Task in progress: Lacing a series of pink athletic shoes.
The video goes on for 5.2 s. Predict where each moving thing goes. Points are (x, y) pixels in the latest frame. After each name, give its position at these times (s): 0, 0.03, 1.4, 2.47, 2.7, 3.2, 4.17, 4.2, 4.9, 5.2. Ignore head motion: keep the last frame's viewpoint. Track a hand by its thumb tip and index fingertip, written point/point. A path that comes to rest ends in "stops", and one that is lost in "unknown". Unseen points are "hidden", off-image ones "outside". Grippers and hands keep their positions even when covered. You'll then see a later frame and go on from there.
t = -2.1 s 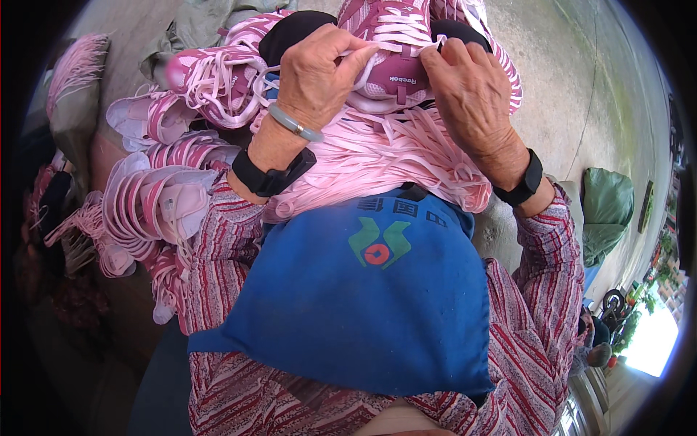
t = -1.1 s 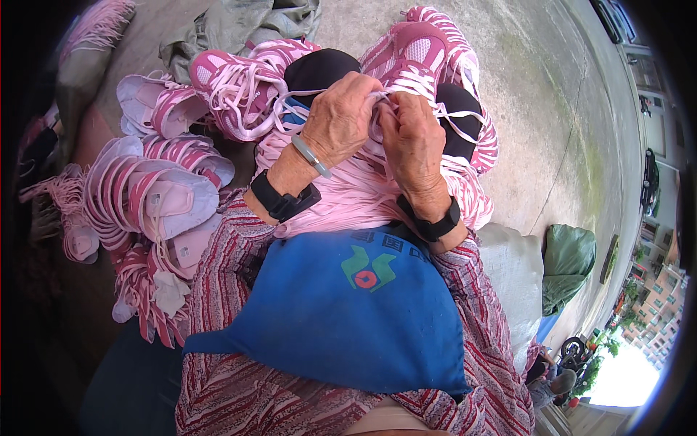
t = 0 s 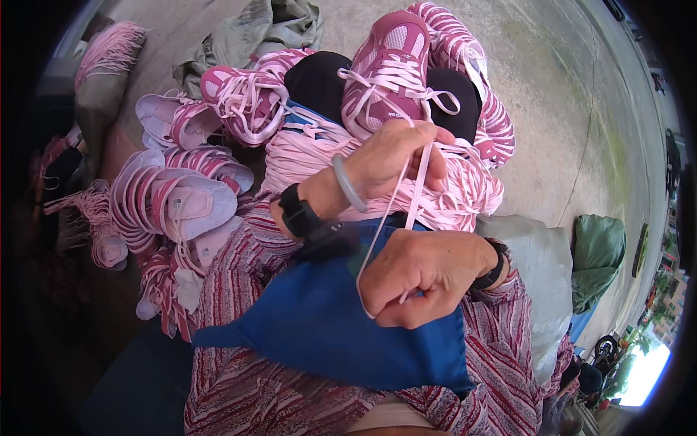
pink Reebok shoe upper: (387, 78) (387, 78) (387, 78) (387, 78) (387, 78) (387, 78) (380, 97) stops
pale pink shoelace: (405, 104) (405, 103) (390, 105) (398, 118) (405, 109) (392, 86) (384, 97) (384, 98) (386, 88) (391, 91)
left hand: (436, 132)/(448, 160) (444, 139)/(453, 166) (394, 133)/(395, 134) (453, 200)/(425, 227) (434, 205)/(410, 230) (113, 103)/(111, 114) (339, 102)/(341, 97) (340, 102)/(342, 96) (348, 92)/(348, 87) (361, 87)/(355, 81)
right hand: (398, 320)/(409, 312) (399, 317)/(411, 309) (401, 167)/(406, 168) (425, 136)/(407, 144) (431, 115)/(399, 121) (492, 95)/(483, 99) (412, 137)/(423, 110) (415, 138)/(424, 112) (408, 115)/(407, 110) (436, 114)/(437, 110)

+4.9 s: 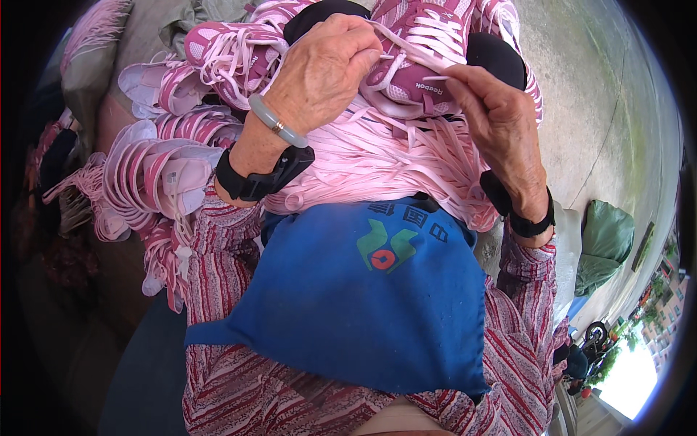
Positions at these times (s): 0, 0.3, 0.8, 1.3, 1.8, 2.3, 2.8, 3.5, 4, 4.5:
pink Reebok shoe upper: (418, 52) (418, 52) (418, 52) (417, 60) (421, 63) (424, 58) (430, 61) (420, 49) (418, 49) (412, 53)
pale pink shoelace: (427, 49) (432, 54) (427, 57) (430, 59) (431, 57) (434, 53) (443, 57) (427, 45) (423, 47) (416, 48)
left hand: (375, 49)/(375, 42) (394, 45)/(385, 36) (379, 46)/(376, 41) (387, 55)/(376, 51) (379, 71)/(388, 46) (370, 58)/(393, 45) (411, 76)/(421, 73) (429, 89)/(425, 81) (419, 97)/(417, 85) (429, 95)/(429, 78)
right hand: (454, 88)/(451, 81) (486, 91)/(485, 84) (483, 91)/(481, 85) (479, 90)/(488, 93) (484, 77)/(490, 83) (483, 85)/(481, 87) (477, 88)/(486, 90) (483, 94)/(484, 97) (477, 98)/(484, 106) (462, 109)/(470, 103)

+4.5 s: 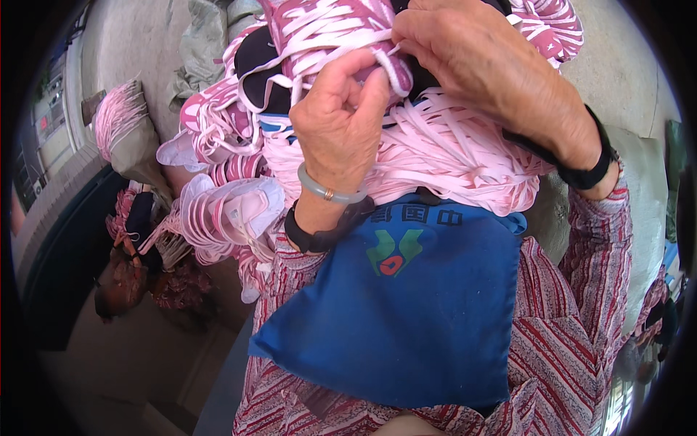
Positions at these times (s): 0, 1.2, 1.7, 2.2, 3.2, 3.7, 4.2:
pink Reebok shoe upper: (335, 41) (348, 36) (348, 36) (348, 36) (348, 36) (350, 43) (348, 44)
pale pink shoelace: (327, 39) (285, 82) (349, 50) (339, 46) (363, 45) (351, 46) (344, 43)
left hand: (383, 71)/(372, 53) (149, 174)/(160, 168) (306, 137)/(306, 117) (293, 96)/(294, 83) (316, 79)/(314, 74) (302, 94)/(299, 79) (320, 91)/(305, 74)
right hand: (411, 75)/(421, 59) (586, 33)/(524, 39) (488, 80)/(475, 67) (474, 53)/(459, 37) (466, 57)/(466, 54) (442, 58)/(441, 50) (416, 61)/(431, 49)

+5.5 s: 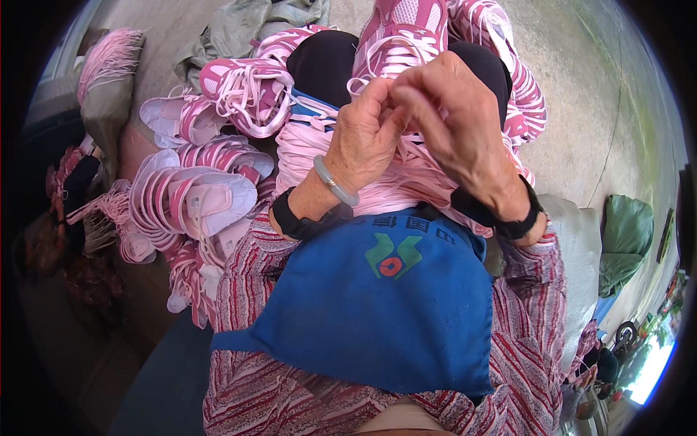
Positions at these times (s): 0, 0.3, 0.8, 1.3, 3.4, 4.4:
pink Reebok shoe upper: (401, 49) (408, 57) (410, 54) (397, 53) (256, 64) (256, 64)
pale pink shoelace: (397, 57) (412, 72) (386, 87) (368, 82) hidden hidden
left hand: (411, 107)/(408, 94) (357, 60)/(352, 46) (416, 155)/(404, 143) (404, 122)/(393, 131) (412, 111)/(398, 56) (473, 164)/(493, 140)
right hand: (411, 100)/(410, 79) (468, 43)/(472, 31) (447, 44)/(441, 54) (417, 42)/(399, 28) (460, 109)/(461, 93) (516, 158)/(514, 152)

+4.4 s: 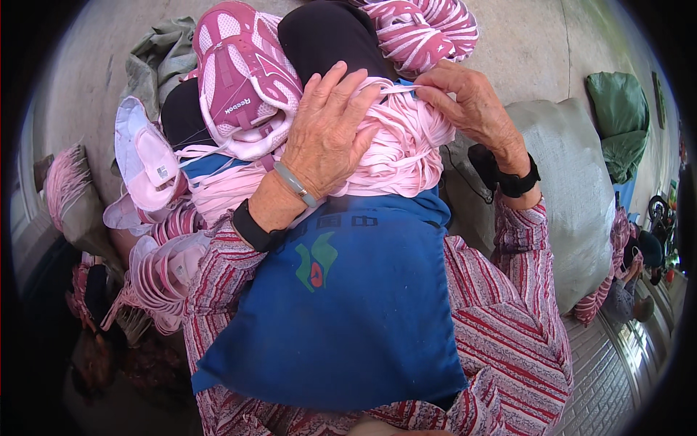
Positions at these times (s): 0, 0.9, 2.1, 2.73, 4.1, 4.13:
pale pink shoelace: (405, 87) (447, 109) (544, 80) (338, 25) (256, 70) (257, 71)
left hand: (371, 127)/(377, 90) (409, 149)/(411, 102) (397, 169)/(408, 127) (308, 66)/(359, 87) (253, 94)/(227, 101) (250, 93)/(228, 100)
right hand: (421, 92)/(420, 85) (450, 108)/(446, 95) (619, 66)/(616, 64) outside (273, 96)/(269, 46) (278, 95)/(274, 43)

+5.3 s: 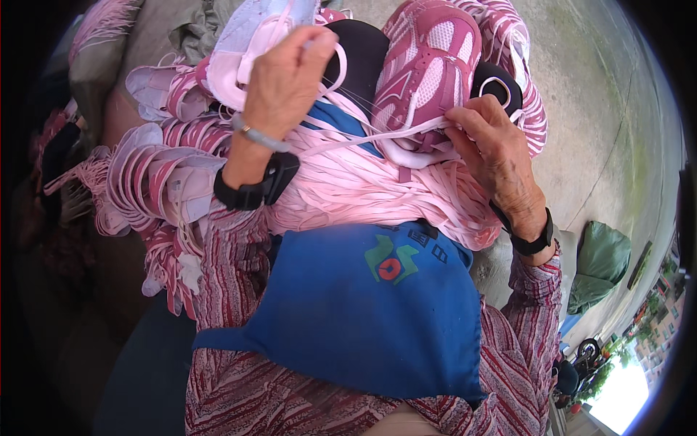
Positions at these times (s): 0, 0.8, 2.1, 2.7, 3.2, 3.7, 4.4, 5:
pink Reebok shoe upper: (425, 82) (425, 82) (435, 72) (431, 68) (431, 69) (432, 71) (434, 73) (432, 62)
pale pink shoelace: (397, 133) (394, 132) (443, 123) (444, 125) (438, 128) (436, 128) (438, 124) (422, 127)
left hand: (325, 41)/(318, 41) (400, 182)/(403, 173) (434, 70)/(421, 62) (428, 81)/(405, 74) (424, 82)/(403, 78) (427, 79)/(404, 79) (430, 63)/(434, 49) (413, 65)/(410, 44)
right hand: (458, 131)/(456, 118) (399, 144)/(395, 163) (473, 78)/(473, 72) (467, 77)/(470, 81) (457, 81)/(458, 78) (458, 82)/(457, 72) (467, 76)/(471, 62) (423, 73)/(418, 57)

